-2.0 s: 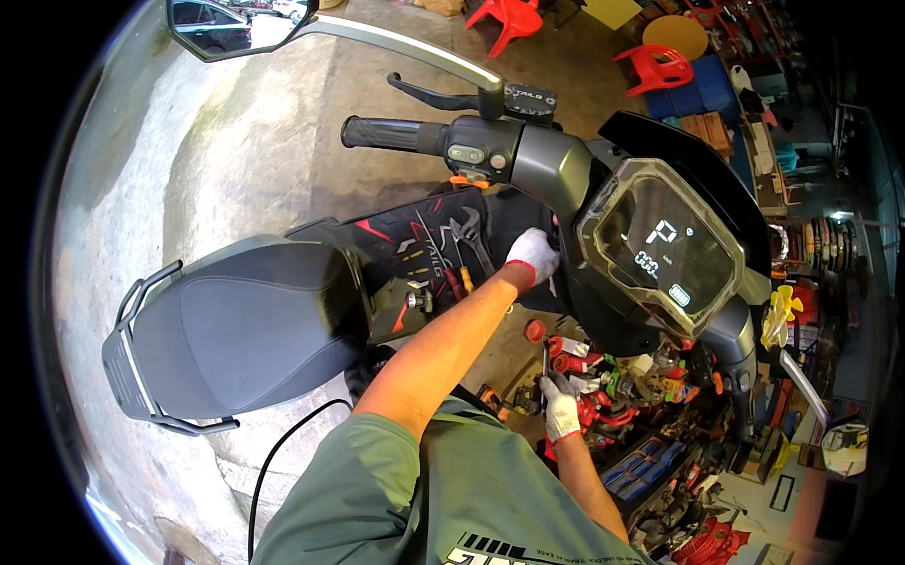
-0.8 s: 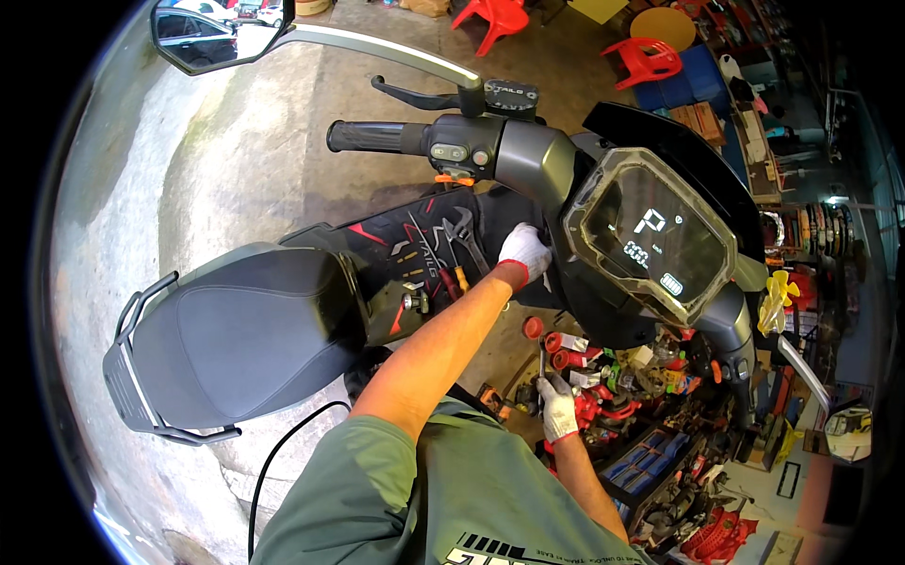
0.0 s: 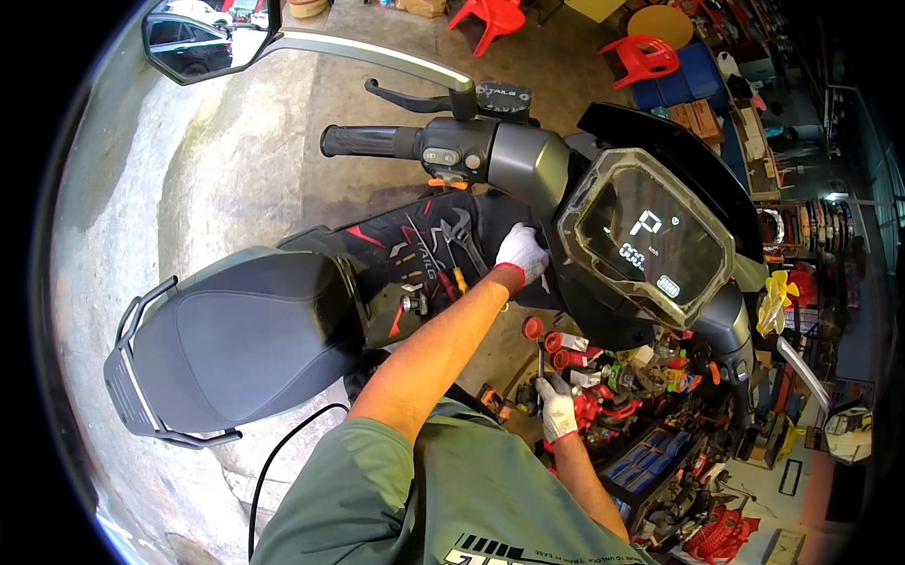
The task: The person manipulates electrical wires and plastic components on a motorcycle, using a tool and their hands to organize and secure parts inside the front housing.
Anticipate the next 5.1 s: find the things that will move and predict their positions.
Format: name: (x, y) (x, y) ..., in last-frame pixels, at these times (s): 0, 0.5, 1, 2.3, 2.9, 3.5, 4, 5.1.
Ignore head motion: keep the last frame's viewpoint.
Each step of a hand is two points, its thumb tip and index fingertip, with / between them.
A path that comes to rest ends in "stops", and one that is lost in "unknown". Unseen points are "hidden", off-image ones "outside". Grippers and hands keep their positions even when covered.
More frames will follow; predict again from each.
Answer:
metal offset ring wrench: (540, 367) (538, 366) (538, 366) (527, 363) (546, 305) (555, 284) (557, 292) hidden
left hand: (547, 245)/(537, 235) (546, 248)/(534, 239) (540, 247)/(534, 241) (522, 236)/(530, 234) (533, 244)/(535, 242) (540, 249)/(537, 245) (545, 251)/(543, 246) (552, 259)/(543, 248)
right hand: (539, 379)/(534, 380) (538, 378)/(533, 379) (536, 377)/(531, 378) (524, 377)/(517, 377) (553, 326)/(547, 315) (559, 301)/(556, 298) (563, 313)/(557, 310) (523, 290)/(525, 270)

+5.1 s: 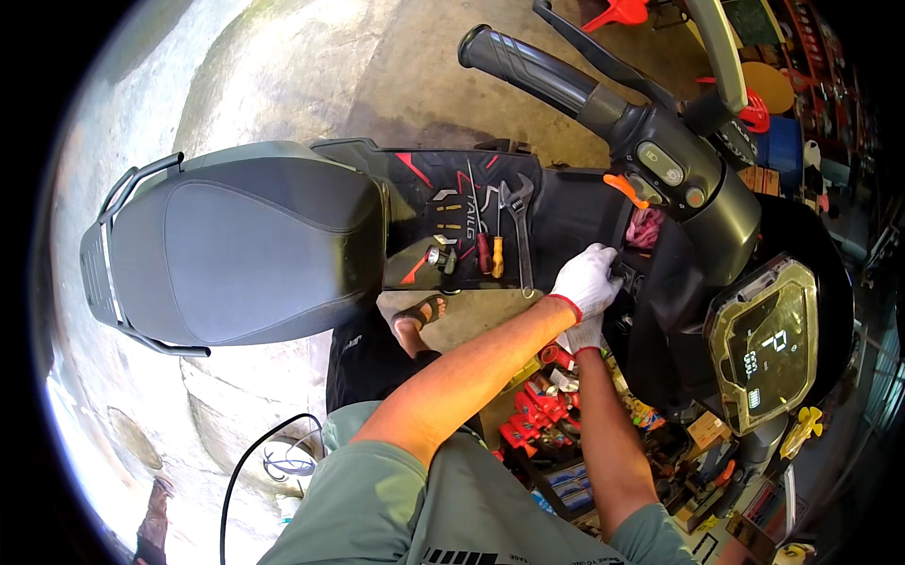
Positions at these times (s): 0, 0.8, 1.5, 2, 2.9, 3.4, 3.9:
right hand: (561, 288)/(571, 269) (588, 331)/(586, 319) (588, 337)/(590, 322) (565, 291)/(575, 276) (599, 352)/(598, 335) (612, 354)/(601, 354) (607, 362)/(599, 355)

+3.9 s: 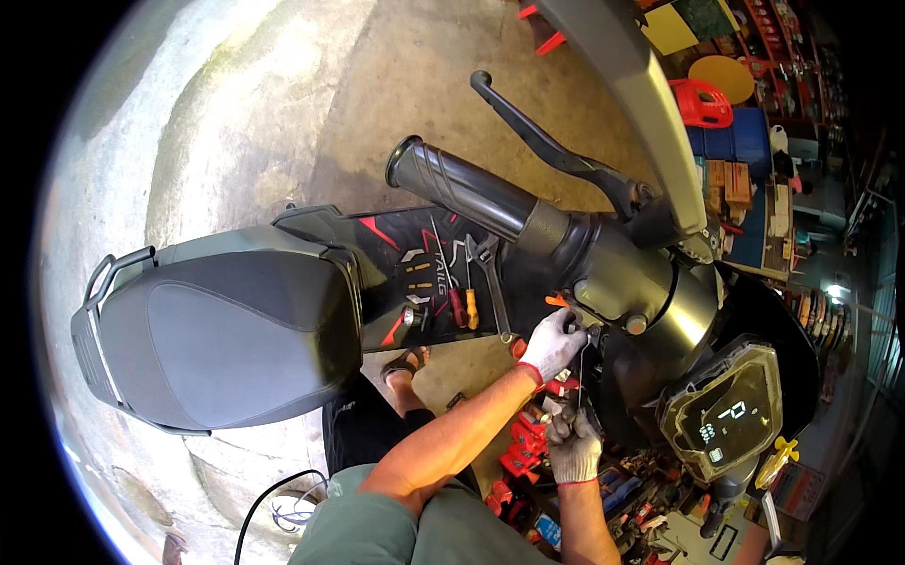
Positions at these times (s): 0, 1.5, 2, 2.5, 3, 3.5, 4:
metal offset ring wrench: (581, 379) (570, 407) (567, 429) (567, 423) (566, 419) (567, 419) (576, 419)
left hand: (581, 335)/(579, 319) (589, 311)/(577, 301) (594, 302)/(573, 282) (589, 304)/(579, 282) (559, 318)/(565, 294) (577, 323)/(586, 294) (577, 317)/(578, 294)
right hand: (584, 408)/(575, 402) (577, 433)/(571, 421) (575, 448)/(571, 441) (577, 442)/(572, 434) (577, 439)/(570, 432) (577, 438)/(570, 430) (588, 434)/(584, 424)

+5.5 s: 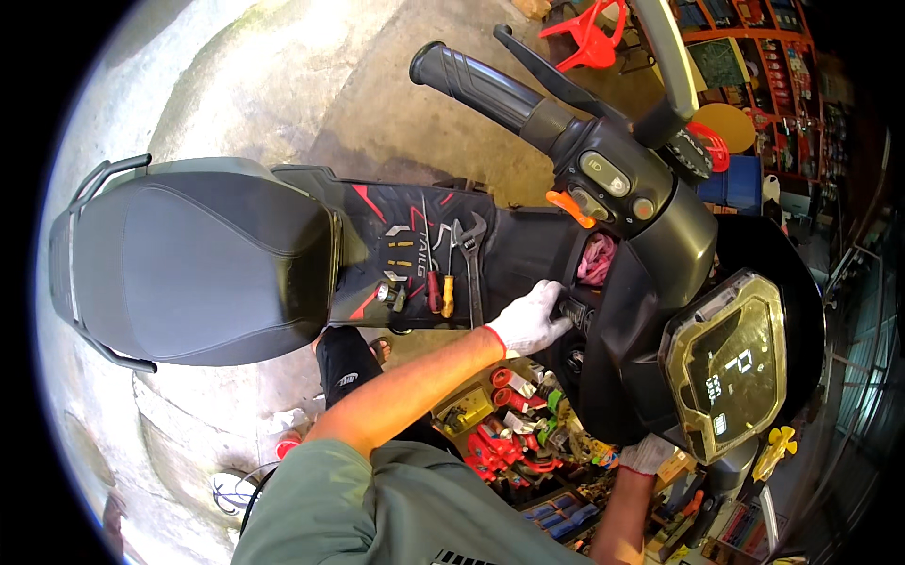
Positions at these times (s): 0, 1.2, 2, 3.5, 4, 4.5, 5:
metal offset ring wrench: hidden hidden hidden hidden (516, 460) (506, 431) (545, 376)
left hand: (566, 320)/(562, 295) (572, 328)/(580, 301) (555, 313)/(554, 303) (564, 305)/(561, 299) (559, 315)/(556, 307) (559, 313)/(557, 311) (562, 314)/(557, 292)
right hand: (680, 416)/(670, 388) (681, 413)/(674, 392) (681, 416)/(672, 392) (659, 430)/(656, 418) (531, 476)/(528, 480) (510, 453)/(505, 454) (543, 391)/(533, 390)

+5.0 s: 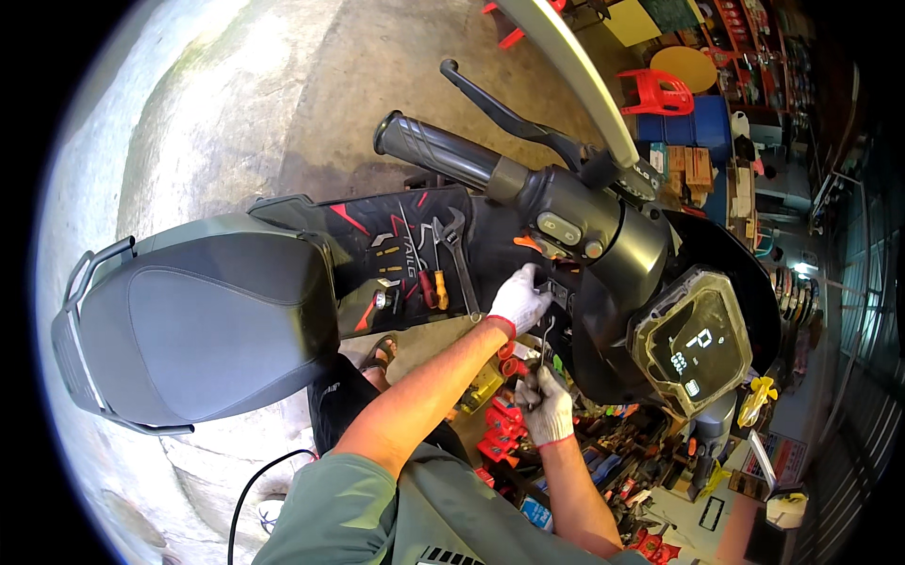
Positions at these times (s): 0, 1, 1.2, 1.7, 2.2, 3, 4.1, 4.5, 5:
metal offset ring wrench: (543, 353) (515, 386) (516, 386) (512, 387) (506, 391) (504, 384) (491, 414) stops
left hand: (548, 294)/(541, 274) (556, 296)/(547, 287) (556, 295)/(547, 286) (557, 294)/(547, 285) (554, 295)/(541, 285) (548, 281)/(540, 272) (479, 250)/(474, 233) stops
right hand: (543, 367)/(534, 367) (512, 390)/(505, 385) (513, 392)/(505, 389) (510, 394)/(503, 391) (504, 394)/(497, 393) (503, 398)/(495, 393) (485, 420)/(480, 419) stops

